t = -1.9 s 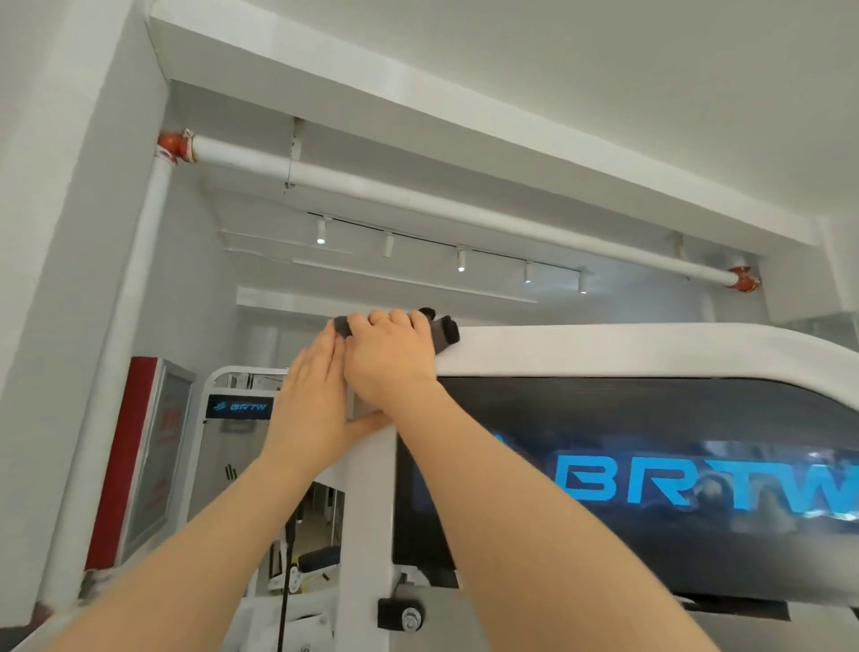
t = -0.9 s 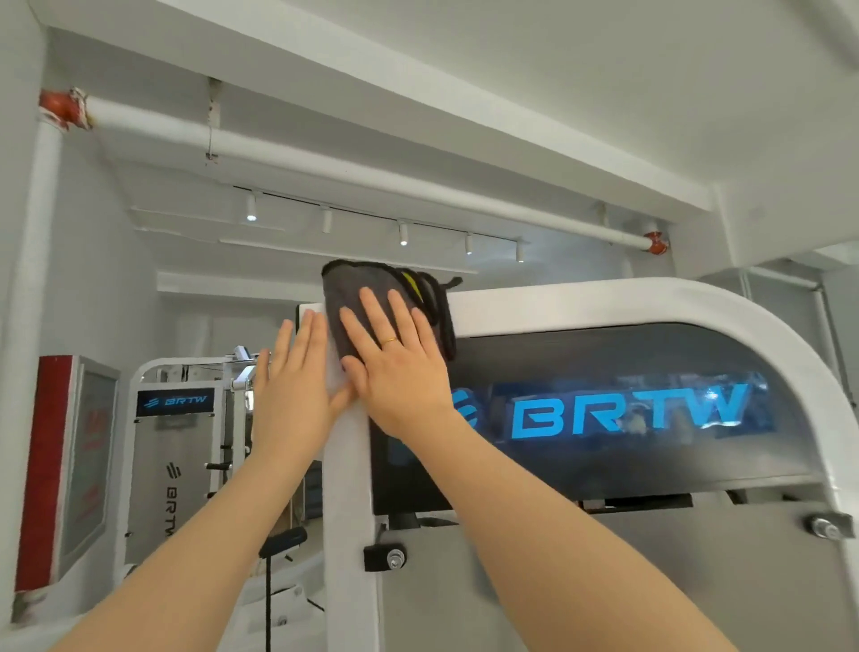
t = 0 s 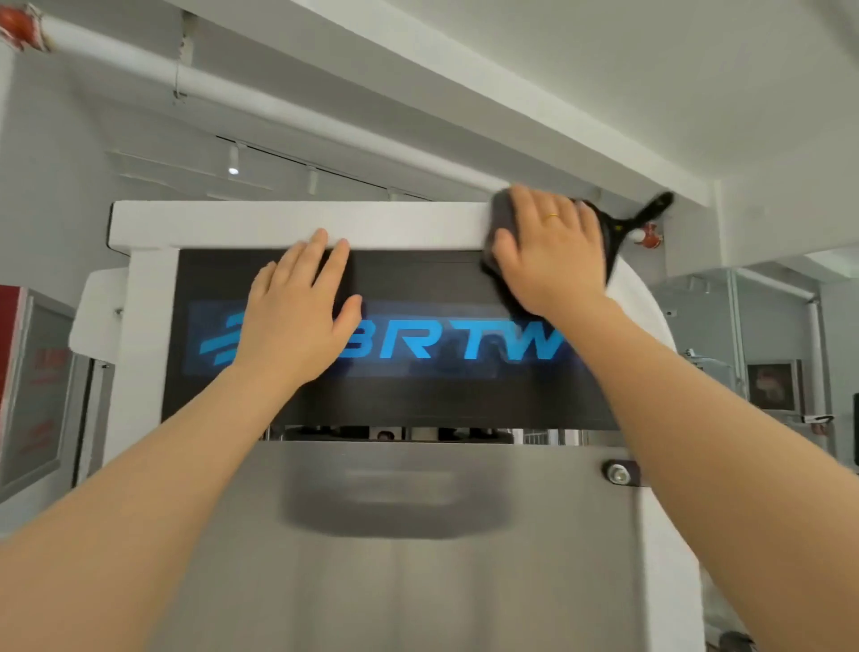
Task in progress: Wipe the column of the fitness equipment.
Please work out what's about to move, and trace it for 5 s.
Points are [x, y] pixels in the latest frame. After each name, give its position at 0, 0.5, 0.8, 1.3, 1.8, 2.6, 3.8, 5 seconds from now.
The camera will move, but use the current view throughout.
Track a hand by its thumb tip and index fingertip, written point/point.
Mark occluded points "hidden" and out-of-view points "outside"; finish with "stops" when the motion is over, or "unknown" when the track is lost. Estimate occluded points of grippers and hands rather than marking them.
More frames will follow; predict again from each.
dark gray cleaning cloth: [557, 245] [605, 262] [569, 259] [246, 227] [167, 301] [161, 393] [116, 315] [131, 475]
left hand: [357, 291]/[340, 230] [422, 313]/[384, 238] [407, 299]/[379, 234] [170, 384]/[120, 288] [114, 451]/[95, 379] [131, 511]/[137, 474] outside/[91, 440] outside
right hand: [503, 228]/[519, 189] [548, 265]/[570, 210] [506, 260]/[536, 204] [178, 247]/[180, 190] [124, 335]/[124, 295] [109, 450]/[129, 414] [81, 333]/[119, 332] [62, 527]/[138, 488]

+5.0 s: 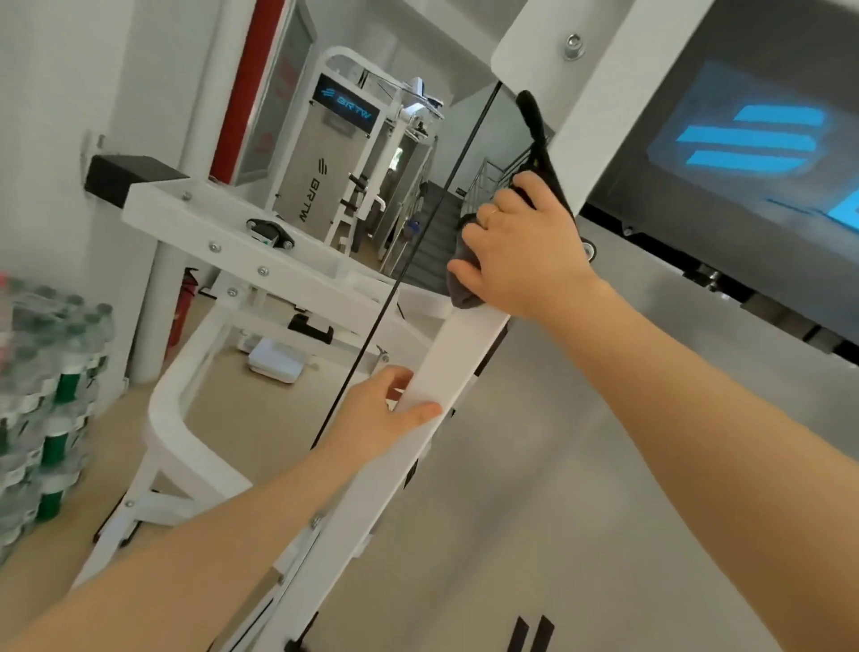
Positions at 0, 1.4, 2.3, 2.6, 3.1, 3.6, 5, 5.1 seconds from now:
dark gray cleaning cloth: [507, 235] [400, 418] [371, 471] [386, 464] [370, 461] [390, 455] [326, 597] [343, 571]
left hand: [437, 405]/[422, 377] [350, 511]/[354, 492] [317, 563]/[315, 517] [311, 537]/[321, 506] [305, 530]/[322, 512] [309, 528]/[339, 494] [247, 641]/[281, 590] [246, 642]/[281, 589]
right hand: [454, 252]/[492, 248] [363, 444]/[389, 458] [345, 492]/[362, 494] [347, 488]/[365, 493] [326, 472]/[356, 437] [352, 480]/[380, 446] [318, 640]/[305, 594] [322, 607]/[313, 565]

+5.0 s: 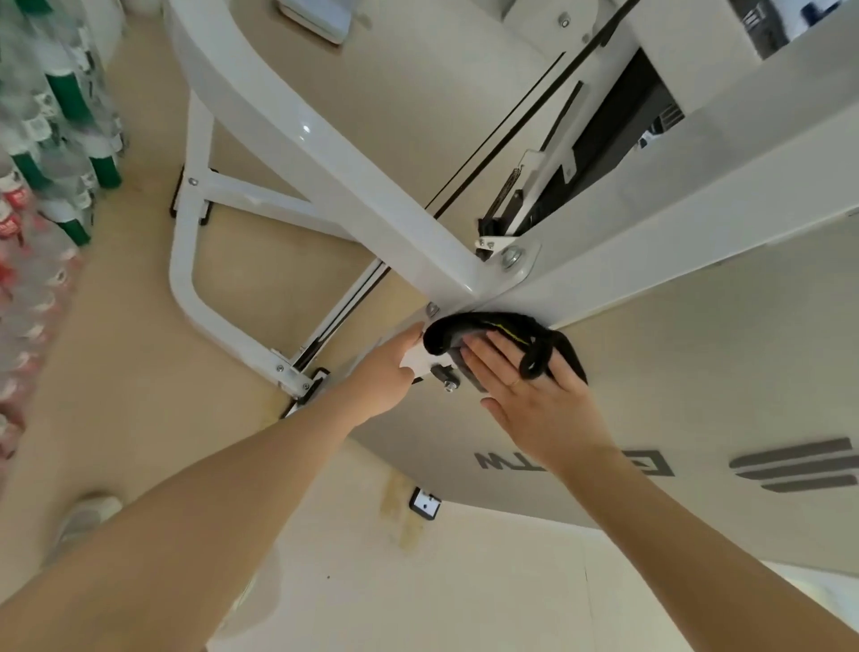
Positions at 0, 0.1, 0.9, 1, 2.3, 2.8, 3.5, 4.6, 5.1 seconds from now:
dark gray cleaning cloth: [499, 345] [544, 330] [460, 336] [438, 337] [397, 352] [385, 362] hidden [347, 378] [320, 391]
left hand: [396, 364]/[421, 318] [394, 365]/[421, 316] [362, 368]/[390, 325] [359, 371]/[388, 327] [362, 384]/[373, 354] [339, 393]/[345, 371] [333, 389]/[344, 374] [292, 386]/[312, 373] [263, 390]/[280, 370]
right hand: [490, 386]/[473, 339] [509, 364]/[500, 316] [449, 351]/[428, 317] [432, 353]/[422, 325] [359, 357]/[383, 335] [354, 372]/[373, 360] unknown

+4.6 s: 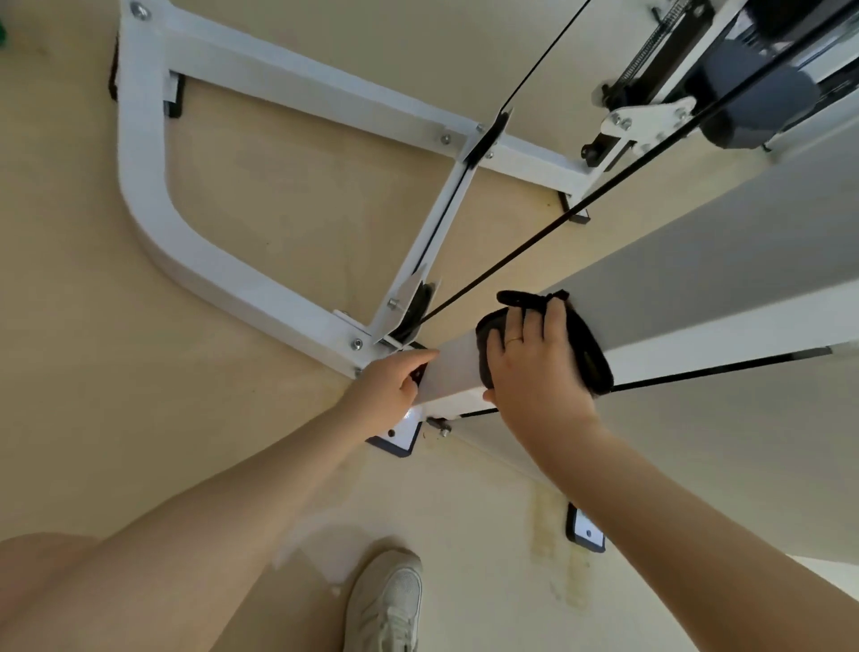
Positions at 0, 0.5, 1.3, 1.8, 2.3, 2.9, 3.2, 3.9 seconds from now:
dark gray cleaning cloth: [542, 339] [428, 378] [624, 319] [628, 297] [644, 296] [421, 384] [468, 374] [724, 274]
left hand: [406, 373]/[439, 342] [333, 388]/[355, 348] [477, 407]/[490, 344] [483, 406]/[493, 341] [491, 387]/[530, 330] [335, 375]/[362, 338] [352, 380]/[366, 344] [494, 390]/[550, 341]
right hand: [494, 371]/[513, 320] [441, 406]/[416, 367] [557, 361]/[573, 279] [575, 345]/[608, 314] [573, 353]/[608, 299] [421, 413]/[402, 378] [449, 404]/[444, 359] [687, 324]/[708, 282]

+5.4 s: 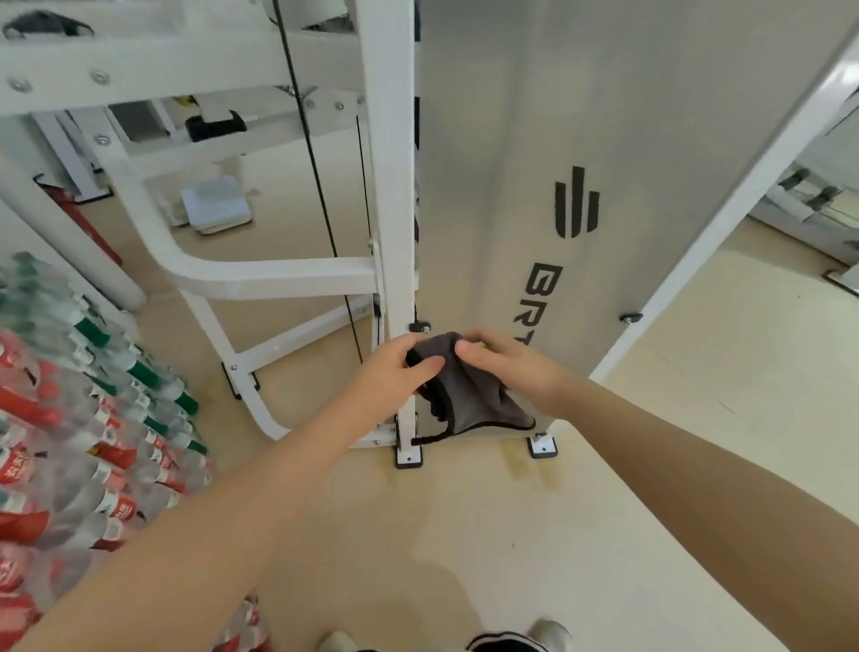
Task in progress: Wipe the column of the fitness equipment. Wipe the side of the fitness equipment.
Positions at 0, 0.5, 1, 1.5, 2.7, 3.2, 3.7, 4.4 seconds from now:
dark gray cleaning cloth: [467, 387] [697, 350] [757, 286] [767, 224] [630, 141] [552, 82] [518, 74] outside
left hand: [443, 356]/[445, 358] [654, 326]/[660, 327] [725, 294]/[719, 298] [743, 239]/[739, 242] [638, 137]/[622, 132] [592, 84]/[574, 75] [552, 74]/[519, 40] [537, 41]/[546, 24]
right hand: [454, 346]/[447, 349] [700, 327]/[698, 326] [747, 262]/[741, 265] [767, 198]/[753, 208] [636, 126]/[621, 145] [554, 41]/[531, 63] [511, 44]/[502, 47] outside

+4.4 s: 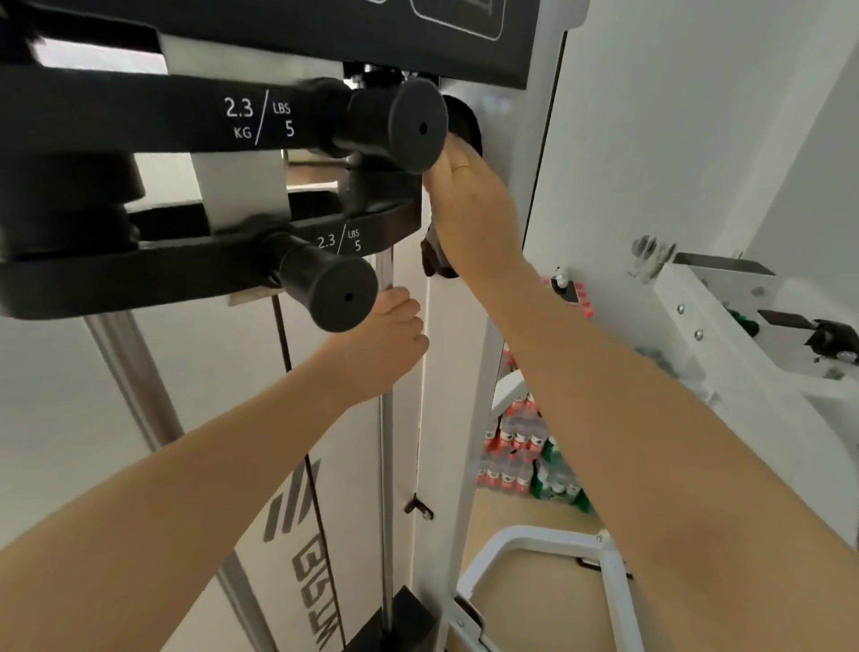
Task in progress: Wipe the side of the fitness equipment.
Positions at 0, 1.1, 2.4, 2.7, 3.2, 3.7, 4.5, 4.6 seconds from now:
dark gray cleaning cloth: [452, 182] [439, 405] [455, 347] [447, 269] [431, 458] [463, 498] outside outside
left hand: [371, 353]/[372, 354] [376, 443]/[362, 452] [362, 457]/[368, 472] [369, 449]/[372, 469] [383, 440]/[371, 465] [405, 455]/[419, 454] outside outside
right hand: [427, 185]/[430, 169] [458, 427]/[434, 401] [484, 364]/[462, 336] [466, 303]/[457, 273] [448, 476]/[426, 445] [489, 486]/[463, 478] outside outside

